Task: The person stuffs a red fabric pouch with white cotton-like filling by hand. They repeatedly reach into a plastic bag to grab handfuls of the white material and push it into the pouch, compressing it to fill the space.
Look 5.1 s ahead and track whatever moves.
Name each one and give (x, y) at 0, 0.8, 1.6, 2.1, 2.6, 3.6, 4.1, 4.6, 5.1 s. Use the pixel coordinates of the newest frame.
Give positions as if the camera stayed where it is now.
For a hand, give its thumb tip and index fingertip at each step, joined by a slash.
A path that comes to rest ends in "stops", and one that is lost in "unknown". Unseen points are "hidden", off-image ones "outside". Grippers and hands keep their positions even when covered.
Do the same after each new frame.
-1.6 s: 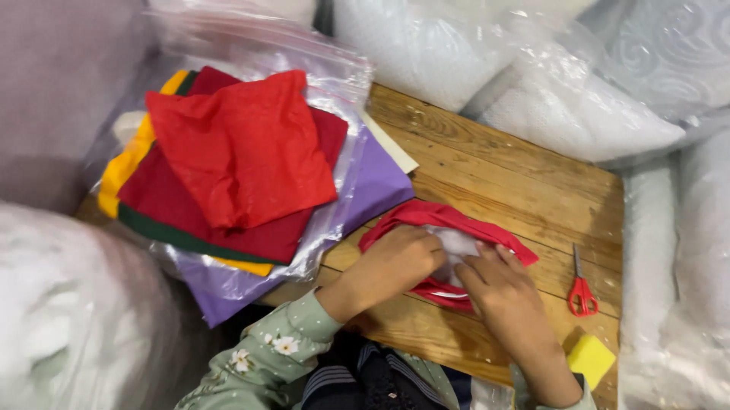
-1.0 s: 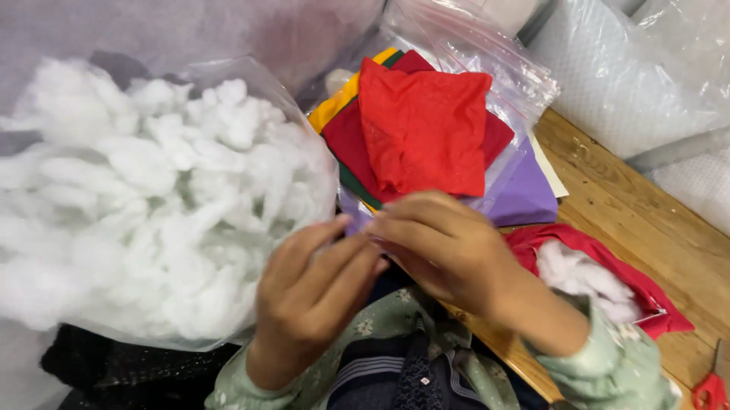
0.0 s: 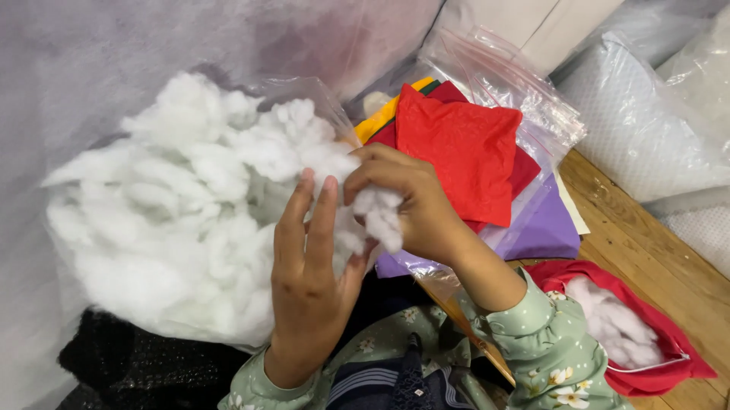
red zippered fabric pouch: (616, 325) (616, 325) (616, 325) (644, 306) (635, 308) (576, 323) (627, 316) (638, 314) (664, 316)
handful of white filling: (374, 207) (711, 344) (657, 327) (656, 316) (646, 313) (578, 323) (628, 328) (626, 303) (645, 309)
small tuft of white filling: hidden (453, 228) (453, 228) (453, 228) (475, 228) hidden hidden hidden hidden
left hand: (367, 234)/(330, 185) (660, 337)/(724, 302) (627, 331)/(644, 315) (649, 320)/(648, 319) (476, 230)/(481, 221) (549, 312)/(556, 318) (585, 328)/(584, 334) (601, 290)/(587, 293) (621, 295)/(639, 300)
right hand: (341, 206)/(348, 205) (687, 336)/(698, 326) (665, 342)/(676, 345) (667, 348)/(652, 326) (688, 339)/(687, 331) (580, 341)/(592, 352) (663, 356)/(659, 327) (641, 333)/(639, 323) (656, 329)/(652, 332)

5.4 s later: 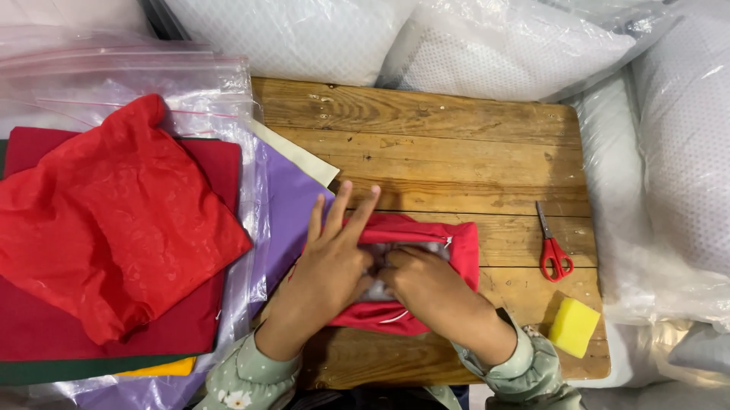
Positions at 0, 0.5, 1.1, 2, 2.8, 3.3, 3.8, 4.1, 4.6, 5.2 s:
red zippered fabric pouch: (405, 268) (394, 265) (393, 272) (394, 275) (393, 269) (390, 273) (390, 269) (393, 272) (383, 298) (379, 288)
handful of white filling: (388, 268) (390, 268) (394, 280) (377, 278) (404, 272) (407, 275) (391, 272) (398, 276) (353, 322) (353, 322)
left hand: (376, 280)/(357, 282) (382, 277)/(372, 279) (384, 304)/(393, 284) (360, 279)/(358, 260) (399, 296)/(400, 291) (368, 309)/(360, 320) (339, 279)/(350, 291) (373, 291)/(378, 294) (295, 357)/(285, 340) (131, 408)/(99, 395)
right hand: (386, 286)/(385, 286) (400, 295)/(403, 300) (405, 301)/(396, 269) (421, 284)/(397, 264) (426, 298)/(410, 283) (427, 262)/(448, 263) (437, 284)/(430, 285) (412, 281)/(392, 284) (320, 370)/(307, 356) outside

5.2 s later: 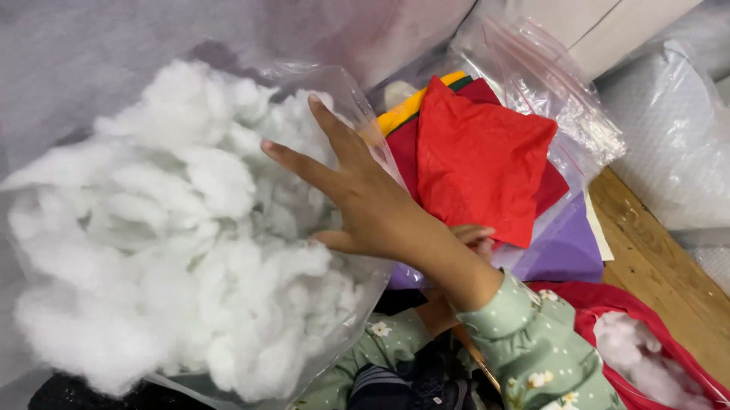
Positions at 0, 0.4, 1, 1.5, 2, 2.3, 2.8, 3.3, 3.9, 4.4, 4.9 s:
red zippered fabric pouch: (644, 347) (644, 347) (644, 347) (644, 347) (644, 347) (644, 347) (644, 347) (644, 347) (644, 347) (625, 352) (620, 351)
handful of white filling: hidden (316, 166) (368, 220) (370, 188) (552, 254) outside (725, 367) (688, 392) (679, 367) (621, 357) (615, 349)
left hand: (460, 268)/(465, 247) (418, 292)/(386, 270) (390, 234)/(336, 163) (327, 225)/(341, 183) (537, 288)/(528, 263) (725, 327)/outside (677, 325)/(675, 324) (637, 360)/(658, 357) (643, 357)/(640, 343) (600, 355)/(617, 337) (575, 358)/(614, 323)
right hand: (321, 244)/(274, 153) (349, 194)/(315, 193) (394, 219)/(366, 220) (372, 204)/(374, 184) (567, 278)/(571, 266) (718, 366)/outside outside outside/(724, 394) outside/(720, 389) (635, 372)/(625, 361) (618, 365)/(612, 349)

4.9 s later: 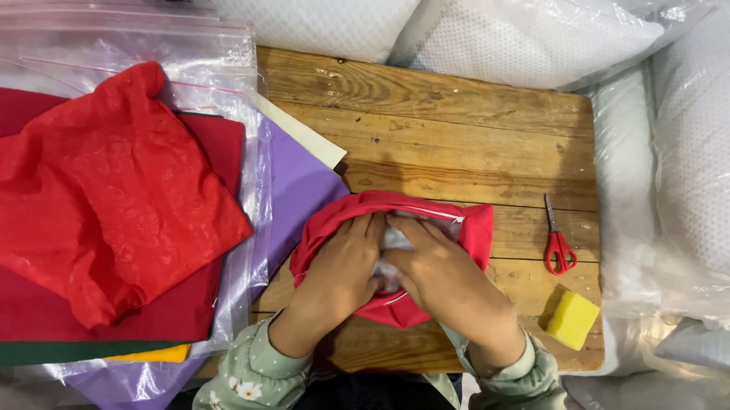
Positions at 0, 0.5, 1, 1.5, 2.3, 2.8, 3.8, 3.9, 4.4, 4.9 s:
red zippered fabric pouch: (394, 256) (395, 256) (380, 241) (401, 251) (395, 253) (398, 252) (394, 248) (396, 248) (386, 251) (386, 255)
handful of white filling: (395, 251) (396, 264) (378, 250) (384, 264) (362, 252) (363, 255) (397, 251) (399, 250) (382, 257) (363, 248)
left hand: (378, 283)/(383, 220) (371, 280)/(381, 234) (330, 244)/(342, 252) (361, 301)/(378, 250) (333, 270)/(332, 213) (317, 242)/(339, 236) (358, 262)/(371, 238) (354, 263)/(366, 242) (340, 258)/(348, 268) (329, 253)/(327, 256)
right hand: (399, 273)/(386, 260) (417, 295)/(397, 240) (410, 241)/(400, 253) (443, 274)/(422, 246) (397, 288)/(381, 269) (373, 297)/(363, 265) (426, 265)/(415, 257) (423, 275)/(412, 238) (421, 255)/(415, 264) (397, 260)/(392, 259)

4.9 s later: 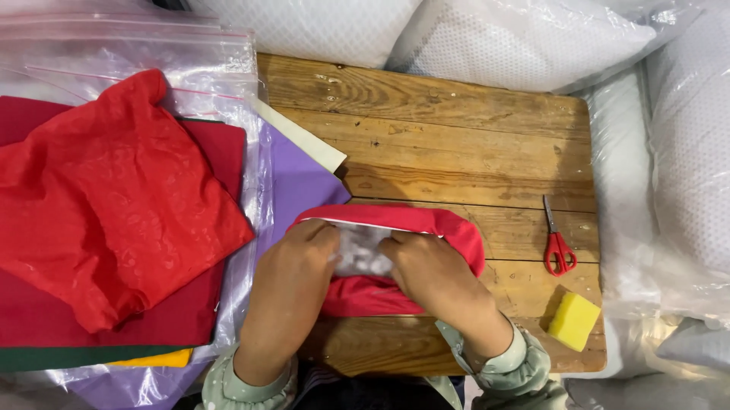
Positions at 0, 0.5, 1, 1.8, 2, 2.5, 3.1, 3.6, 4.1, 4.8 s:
red zippered fabric pouch: (386, 257) (402, 262) (394, 261) (401, 265) (392, 258) (390, 257) (374, 324) (363, 327) stops
handful of white filling: (363, 251) (426, 268) (396, 271) (391, 283) (381, 274) (390, 270) (356, 359) stops
left hand: (329, 256)/(327, 259) (423, 311)/(430, 242) (362, 282)/(385, 261) (388, 343)/(379, 335) (362, 304)/(358, 285) (353, 294)/(365, 249) outside outside unknown
right hand: (396, 263)/(392, 262) (442, 281)/(429, 270) (418, 278)/(419, 252) (397, 311)/(385, 288) (404, 302)/(389, 288) (411, 305)/(395, 241) (339, 385)/(328, 363) outside unknown

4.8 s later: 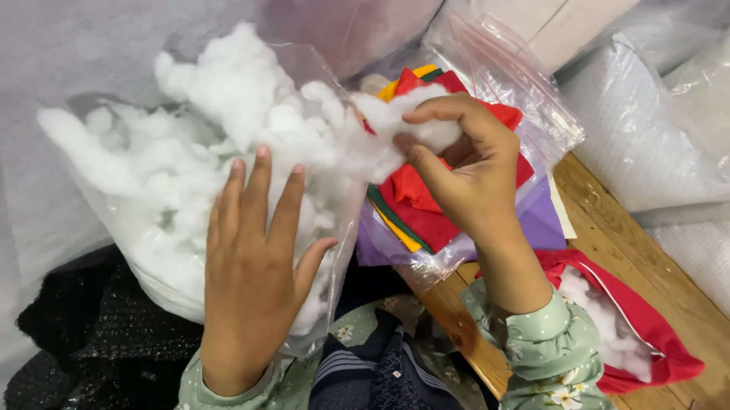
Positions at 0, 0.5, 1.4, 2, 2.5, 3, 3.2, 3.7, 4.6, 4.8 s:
red zippered fabric pouch: (610, 319) (610, 319) (610, 319) (610, 319) (619, 314) (630, 315) (640, 314) (643, 310) (618, 311) (618, 312)
handful of white filling: (405, 123) (521, 200) outside (640, 325) (593, 307) (623, 314) (623, 321) (640, 313) (617, 328) (619, 325)
left hand: (335, 239)/(301, 168) (486, 262)/(449, 184) (717, 350)/outside (585, 319)/(622, 298) (580, 297)/(585, 288) (554, 276)/(564, 276) (602, 343)/(642, 296) (596, 333)/(675, 284) (610, 324)/(605, 316) (583, 315)/(580, 311)
right hand: (404, 137)/(413, 121) (554, 209)/(598, 182) outside (671, 345)/(719, 326) (593, 322)/(618, 289) (682, 344)/(678, 342) (638, 334)/(635, 314) (669, 331)/(675, 321) (631, 329)/(633, 323) (654, 338)/(643, 343)

